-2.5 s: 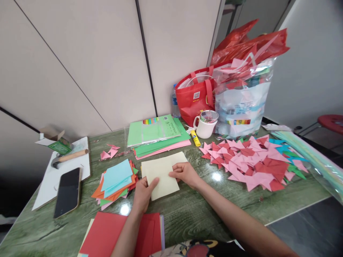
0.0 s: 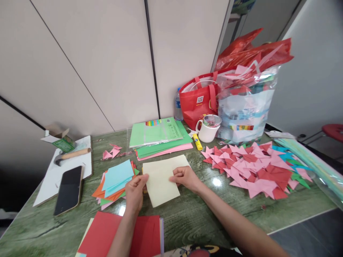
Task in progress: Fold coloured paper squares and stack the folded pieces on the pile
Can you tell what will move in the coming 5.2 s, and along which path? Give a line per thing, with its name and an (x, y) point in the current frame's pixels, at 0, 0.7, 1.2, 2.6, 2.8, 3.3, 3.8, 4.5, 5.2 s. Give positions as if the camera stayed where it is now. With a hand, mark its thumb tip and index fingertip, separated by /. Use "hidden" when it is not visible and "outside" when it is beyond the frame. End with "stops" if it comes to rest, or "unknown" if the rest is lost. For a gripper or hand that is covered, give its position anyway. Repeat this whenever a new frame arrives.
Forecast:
pale yellow paper sheet: (162, 186) (164, 180) (164, 179) (166, 171) (166, 170) (171, 195) (177, 205) (171, 197) (114, 168)
left hand: (148, 176)/(150, 178) (158, 180)/(159, 187) (157, 180)/(158, 187) (159, 180)/(161, 185) (157, 178)/(160, 181) (159, 185)/(160, 192) (167, 189)/(157, 199) (159, 184)/(157, 195) (106, 182)/(100, 181)
right hand: (170, 180)/(176, 179) (173, 174)/(175, 173) (173, 173)/(176, 173) (176, 169)/(176, 168) (176, 169)/(176, 168) (172, 179)/(170, 168) (169, 187)/(167, 188) (176, 176)/(175, 178) (166, 193)/(162, 177)

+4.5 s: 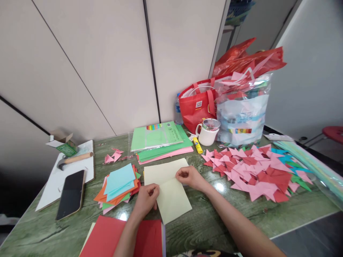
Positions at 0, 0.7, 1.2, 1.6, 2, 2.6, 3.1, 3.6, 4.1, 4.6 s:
pale yellow paper sheet: (173, 200) (118, 171) (120, 176) stops
pale yellow paper sheet: (165, 171) (165, 171) (165, 175) (163, 175) (165, 168) (157, 174) (160, 175) (164, 177) (161, 182) (163, 182)
left hand: (161, 187)/(159, 198) (109, 185)/(103, 184) (111, 184)/(109, 181) (134, 178)/(135, 174) (142, 176)/(145, 177) (153, 181)/(151, 167) (152, 178)/(150, 169) (155, 180)/(148, 165) stops
right hand: (178, 179)/(176, 181) (168, 196)/(164, 180) (169, 187)/(166, 184) (170, 182)/(169, 185) (172, 177)/(172, 177) (167, 194)/(165, 194) (171, 179)/(170, 178) (173, 176)/(172, 174) (172, 177)/(170, 176) (172, 177)/(171, 168)

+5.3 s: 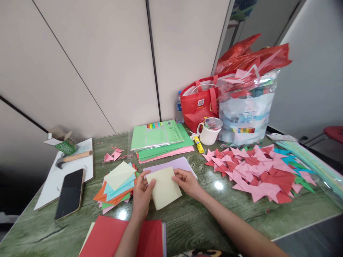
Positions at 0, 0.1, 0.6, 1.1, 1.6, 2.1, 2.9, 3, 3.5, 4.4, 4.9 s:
left hand: (155, 180)/(149, 170) (156, 181)/(150, 170) (158, 182)/(154, 175) (159, 182)/(154, 175) (160, 183)/(157, 174) (163, 186)/(162, 182) (159, 183)/(156, 179) (159, 183)/(157, 179) (159, 183)/(156, 179) (161, 184)/(162, 178) (159, 184)/(161, 180)
right hand: (173, 178)/(168, 176) (172, 178)/(168, 176) (173, 177)/(170, 175) (173, 177)/(170, 176) (174, 176)/(171, 176) (172, 177)/(170, 178) (171, 187)/(170, 185) (171, 187)/(170, 185) (172, 187)/(171, 185) (173, 179)/(174, 181) (174, 177)/(176, 180)

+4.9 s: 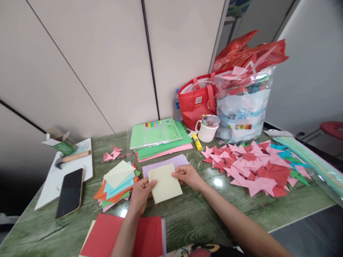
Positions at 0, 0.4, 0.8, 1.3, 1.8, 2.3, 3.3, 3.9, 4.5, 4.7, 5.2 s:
right hand: (172, 174)/(175, 177) (172, 174)/(175, 178) (172, 174)/(175, 177) (173, 174)/(174, 176) (173, 173)/(174, 176) (173, 173)/(174, 177) (172, 175)/(174, 171) (172, 176)/(170, 172) (172, 180)/(169, 171) stops

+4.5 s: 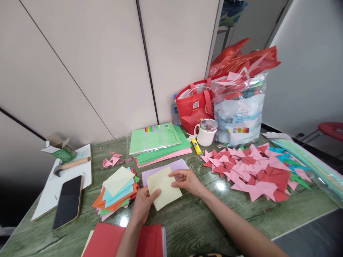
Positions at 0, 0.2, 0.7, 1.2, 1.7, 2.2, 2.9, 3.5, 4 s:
pale yellow paper sheet: (164, 188) (164, 189) (163, 188) (163, 189) (163, 185) (164, 183) (164, 182) (174, 218) (174, 217)
left hand: (161, 190)/(163, 185) (157, 186)/(159, 181) (154, 183)/(157, 187) (151, 182)/(155, 184) (157, 185)/(163, 188) (157, 185)/(163, 188) (158, 186)/(162, 190) (169, 201)/(163, 215) (167, 204)/(164, 221)
right hand: (172, 186)/(169, 177) (171, 187)/(169, 179) (171, 187)/(169, 179) (171, 187)/(169, 182) (172, 184)/(169, 179) (172, 181)/(171, 177) (172, 183)/(171, 177) (165, 200)/(164, 199) (176, 191)/(174, 193)

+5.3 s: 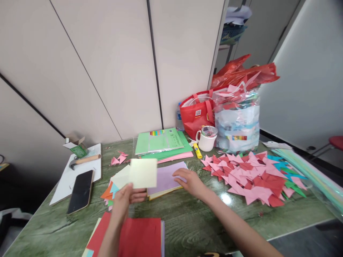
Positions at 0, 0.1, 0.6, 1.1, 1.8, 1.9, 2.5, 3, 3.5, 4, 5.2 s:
pale yellow paper sheet: (143, 173) (132, 171) (126, 178) stops
lavender paper sheet: (168, 177) (168, 177) (168, 177) (167, 177) (164, 182) (163, 186) (164, 184) (166, 178) (166, 183) (166, 189) (163, 176)
left hand: (137, 184)/(141, 189) (127, 183)/(132, 186) (135, 187)/(140, 194) (156, 190)/(160, 196) (154, 182)/(155, 173) (157, 182)/(155, 174) (157, 178)/(153, 172) (156, 180)/(152, 171) (146, 208)/(146, 215) (144, 212)/(140, 223) (160, 177)/(161, 174)
right hand: (175, 180)/(172, 177) (173, 184)/(169, 177) (168, 193)/(165, 188) (169, 188)/(169, 190) (164, 199)/(163, 199) (166, 195)/(166, 195) (166, 184)/(169, 182) (172, 177)/(173, 171) (173, 178)/(173, 174) (173, 182)/(172, 176) (171, 176)/(171, 174)

